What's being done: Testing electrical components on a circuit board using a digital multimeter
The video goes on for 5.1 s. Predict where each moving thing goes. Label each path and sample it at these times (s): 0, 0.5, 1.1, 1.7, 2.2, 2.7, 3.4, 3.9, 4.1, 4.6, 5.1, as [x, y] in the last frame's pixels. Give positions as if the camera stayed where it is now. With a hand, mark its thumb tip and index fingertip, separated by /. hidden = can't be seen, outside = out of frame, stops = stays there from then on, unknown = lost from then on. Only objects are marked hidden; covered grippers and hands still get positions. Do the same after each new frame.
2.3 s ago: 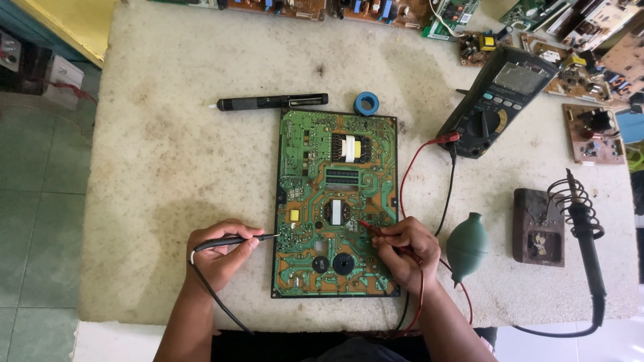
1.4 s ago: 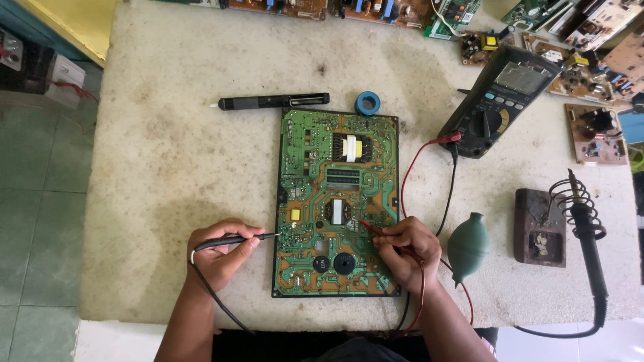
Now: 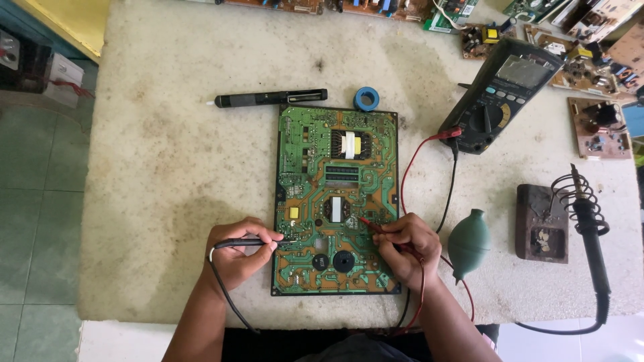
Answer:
black multimeter probe: [253, 242] [253, 242] [252, 242] [252, 242] [253, 242] [253, 241] [251, 242] [252, 241] [252, 241] [252, 241] [236, 220]
red multimeter probe: [381, 230] [382, 231] [381, 230] [381, 230] [373, 262] [367, 263] [367, 264] [366, 262] [366, 262] [368, 262] [424, 254]
left hand: [277, 245]/[269, 244] [277, 245]/[270, 245] [276, 245]/[269, 244] [277, 245]/[269, 244] [274, 244]/[270, 245] [274, 244]/[269, 245] [274, 243]/[270, 245] [274, 244]/[270, 244] [274, 244]/[269, 244] [273, 244]/[268, 244] [258, 223]/[249, 218]
right hand: [378, 234]/[386, 240] [378, 235]/[385, 240] [378, 235]/[385, 240] [379, 234]/[386, 239] [370, 266]/[384, 275] [369, 271]/[384, 281] [370, 270]/[383, 280] [369, 269]/[382, 279] [370, 269]/[384, 280] [369, 269]/[382, 280] [421, 256]/[436, 266]

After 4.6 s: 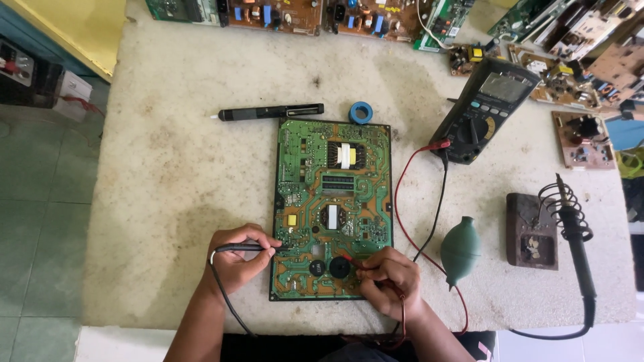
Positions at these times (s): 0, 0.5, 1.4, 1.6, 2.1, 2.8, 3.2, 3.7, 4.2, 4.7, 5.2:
black multimeter probe: [253, 247] [238, 227] [248, 220] [256, 223] [250, 230] [241, 237] stops
red multimeter probe: [364, 267] [418, 260] [411, 257] [408, 252] [421, 234] [414, 240] [408, 208] [399, 245] [412, 283] [422, 299] [417, 295]
left hand: [273, 250]/[268, 250] [259, 231]/[251, 226] [276, 221]/[270, 216] [282, 225]/[275, 226] [276, 230]/[269, 230] [274, 235]/[267, 235] [271, 234]/[265, 233] stops
right hand: [366, 274]/[378, 285] [416, 262]/[430, 271] [417, 251]/[419, 252] [418, 251]/[411, 249] [446, 242]/[428, 240] [430, 250]/[425, 249] [396, 212]/[404, 215] [404, 247]/[399, 246] [409, 284]/[423, 301] [419, 299]/[435, 316] [417, 297]/[431, 314]

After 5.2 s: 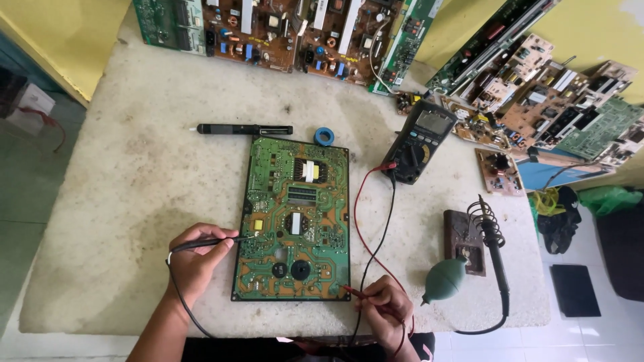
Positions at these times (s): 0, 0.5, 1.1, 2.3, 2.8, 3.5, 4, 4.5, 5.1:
black multimeter probe: [209, 242] [206, 246] [216, 249] stops
red multimeter probe: [365, 297] [364, 299] [365, 299] [364, 299] [364, 300] [365, 300] [367, 298] [375, 250] [368, 253]
left hand: [232, 241]/[227, 238] [228, 242]/[222, 243] [238, 251]/[231, 249] stops
right hand: [365, 299]/[377, 312] [365, 300]/[376, 315] [365, 301]/[377, 315] [364, 302]/[376, 315] [365, 301]/[376, 315] [364, 302]/[376, 315] [369, 302]/[379, 313] [372, 255]/[378, 259] [365, 257]/[371, 267]

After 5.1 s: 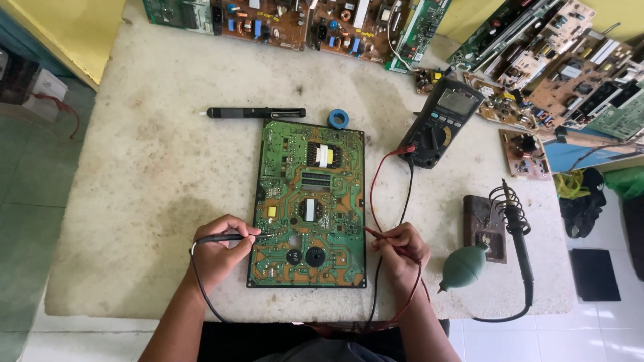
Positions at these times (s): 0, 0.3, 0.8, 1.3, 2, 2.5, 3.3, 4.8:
black multimeter probe: [233, 237] [231, 235] [320, 225] [328, 220] stops
left hand: [254, 238]/[247, 238] [253, 235]/[247, 236] [335, 230]/[336, 229] [340, 225]/[342, 225] stops

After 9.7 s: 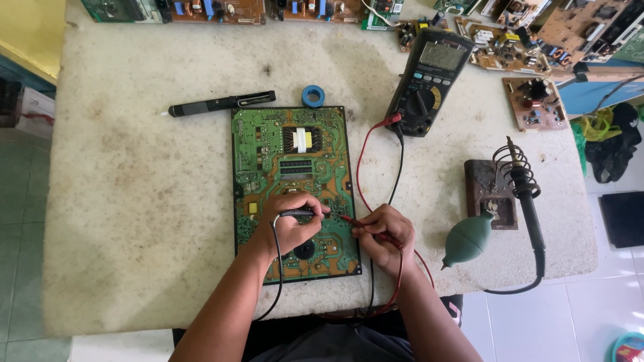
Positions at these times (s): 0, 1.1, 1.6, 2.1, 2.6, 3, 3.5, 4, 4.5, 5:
black multimeter probe: [305, 212] [300, 211] [302, 210] [302, 211] [301, 210] [301, 211] [291, 226] [291, 234] stops
left hand: [320, 218]/[318, 217] [316, 214]/[313, 215] [316, 214]/[313, 214] [317, 214]/[314, 214] [315, 215]/[314, 215] [316, 215]/[313, 216] [307, 230]/[303, 230] [306, 237]/[305, 236] [311, 238]/[311, 237] [311, 239]/[310, 238]

